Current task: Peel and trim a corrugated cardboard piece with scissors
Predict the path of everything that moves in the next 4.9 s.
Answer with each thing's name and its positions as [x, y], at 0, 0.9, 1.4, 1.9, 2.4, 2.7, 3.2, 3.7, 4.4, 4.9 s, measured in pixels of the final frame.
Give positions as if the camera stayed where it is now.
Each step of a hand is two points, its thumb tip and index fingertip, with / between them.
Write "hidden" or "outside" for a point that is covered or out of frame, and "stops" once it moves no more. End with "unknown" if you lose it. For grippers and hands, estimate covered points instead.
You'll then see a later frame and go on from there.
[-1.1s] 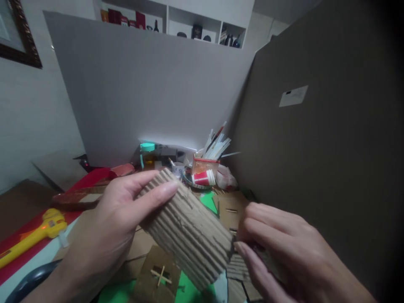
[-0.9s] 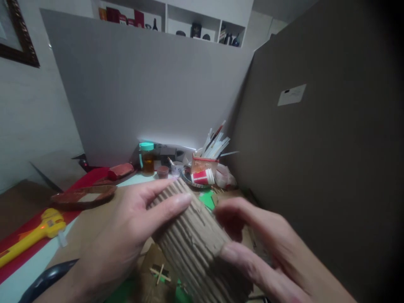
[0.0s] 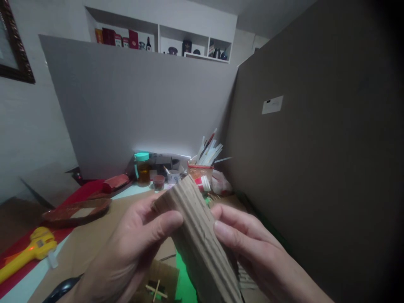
corrugated cardboard piece: [202, 248] [201, 268] [206, 273] [208, 274] [204, 277] [203, 277] [197, 273] [201, 274] [202, 273] [204, 252]
left hand: [186, 205]/[196, 189] [202, 228]/[202, 229] [209, 251]/[199, 213] [215, 260]/[209, 225] [212, 259]/[210, 232] [208, 256]/[208, 231] [208, 250]/[206, 227] [209, 249]/[208, 228] [197, 246]/[209, 235] [193, 225]/[194, 240]
right hand: [213, 224]/[213, 239] [226, 234]/[228, 243] [221, 230]/[232, 269] [224, 244]/[233, 264] [219, 250]/[228, 274] [216, 246]/[227, 276] [215, 245]/[239, 279] [218, 246]/[235, 277] [211, 252]/[241, 271] [220, 234]/[233, 268]

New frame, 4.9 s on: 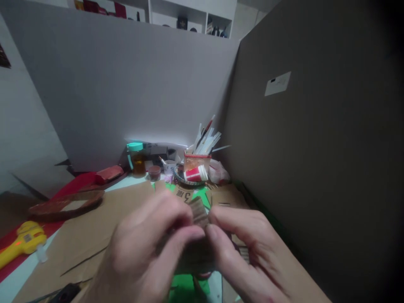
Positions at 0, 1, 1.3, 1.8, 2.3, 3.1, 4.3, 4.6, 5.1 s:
corrugated cardboard piece: [198, 247] [201, 235] [188, 214] [195, 229] [195, 223] [199, 244] [199, 247] [200, 253] [196, 249]
left hand: [186, 217]/[186, 234] [190, 246]/[199, 268] [185, 242]/[197, 262] [179, 231]/[191, 244] [185, 230]/[197, 253] [187, 228]/[191, 256] [183, 223]/[181, 247] [192, 235]/[191, 263] [183, 224]/[185, 248]
right hand: [216, 226]/[231, 264] [208, 253]/[213, 267] [200, 242]/[203, 267] [211, 235]/[207, 262] [206, 239]/[201, 267] [213, 239]/[218, 284] [202, 239]/[204, 274] [198, 241]/[210, 277] [199, 228]/[188, 257]

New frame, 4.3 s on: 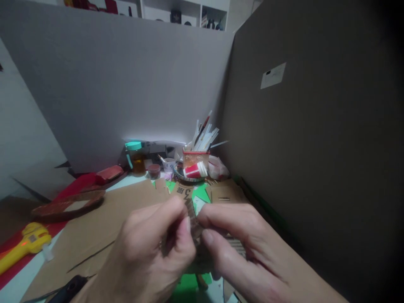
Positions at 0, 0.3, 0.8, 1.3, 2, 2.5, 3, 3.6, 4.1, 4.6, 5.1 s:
corrugated cardboard piece: [197, 237] [197, 243] [193, 239] [190, 237] [191, 255] [187, 263] [191, 261] [199, 235] [198, 227] [192, 190] [186, 219]
left hand: [181, 216]/[179, 238] [190, 227]/[189, 252] [181, 217]/[183, 238] [180, 209]/[180, 230] [183, 223]/[204, 218] [186, 238]/[202, 235] [180, 230]/[196, 232] [191, 222]/[209, 227] [182, 205]/[186, 215] [137, 171]/[151, 173] [156, 193]/[160, 217]
right hand: [200, 230]/[201, 262] [195, 231]/[207, 264] [196, 219]/[186, 247] [199, 224]/[176, 239] [204, 246]/[190, 262] [207, 257]/[202, 274] [211, 256]/[213, 281] [198, 249]/[197, 264] [210, 230]/[194, 243] [236, 176]/[210, 171] [209, 190]/[207, 181]

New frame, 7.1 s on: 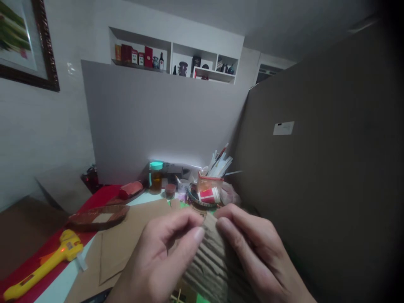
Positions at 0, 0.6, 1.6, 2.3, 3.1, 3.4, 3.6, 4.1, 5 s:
corrugated cardboard piece: [213, 263] [207, 250] [214, 251] [214, 250] [223, 261] [221, 255] [219, 252] [223, 262] [218, 258]
left hand: [205, 226]/[203, 248] [202, 224]/[210, 239] unknown
right hand: [222, 223]/[225, 244] [216, 234]/[210, 224] [221, 235]/[219, 237] [226, 239]/[218, 242] [226, 237]/[218, 234] [226, 238]/[216, 238] [225, 236]/[216, 236] [230, 242]/[219, 230] [223, 241]/[222, 246]

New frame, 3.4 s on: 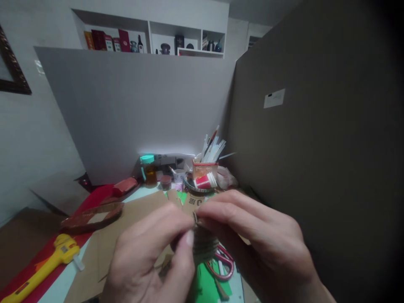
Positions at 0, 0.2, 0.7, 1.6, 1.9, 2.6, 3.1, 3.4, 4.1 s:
left hand: [185, 227]/[199, 236] [189, 226]/[202, 235] [192, 216]/[200, 215] [189, 217]/[209, 218] [189, 217]/[206, 217] [191, 218]/[203, 235] [194, 223]/[215, 231] [193, 224]/[219, 224] [192, 220]/[212, 221]
right hand: [210, 221]/[196, 223] [209, 220]/[198, 221] [215, 225]/[200, 214] [208, 225]/[206, 230] [208, 223]/[209, 228] [210, 224]/[199, 229] [209, 228]/[206, 241] [205, 228]/[206, 237] [207, 228]/[199, 224]

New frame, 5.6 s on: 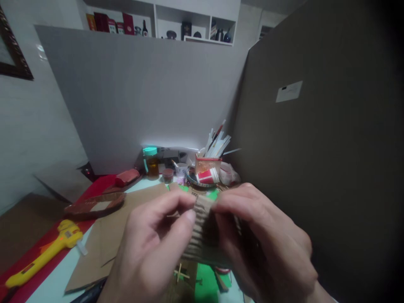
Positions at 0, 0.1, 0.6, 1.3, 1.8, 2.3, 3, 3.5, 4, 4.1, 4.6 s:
corrugated cardboard piece: [207, 234] [208, 234] [207, 229] [208, 230] [210, 230] [210, 228] [218, 229] [221, 243] [216, 235] [219, 204] [206, 174]
red-handled scissors: [221, 268] [221, 268] [221, 268] [221, 268] [221, 268] [221, 268] [221, 268] [221, 268] [221, 268] [221, 268] [214, 242]
left hand: [198, 204]/[210, 206] [199, 208]/[216, 210] [192, 220]/[212, 225] [194, 223]/[213, 227] [199, 226]/[216, 232] [199, 222]/[220, 227] [194, 201]/[202, 196] [208, 214]/[215, 221] [205, 215]/[201, 223] [191, 202]/[189, 205] [191, 198]/[186, 198]
right hand: [222, 225]/[214, 217] [217, 218]/[211, 213] [216, 218]/[211, 221] [219, 222]/[213, 226] [217, 219]/[218, 232] [219, 217]/[213, 219] [228, 203]/[219, 208] [229, 215]/[225, 227] [209, 192]/[207, 199] [238, 161]/[226, 160] [228, 248]/[228, 247]

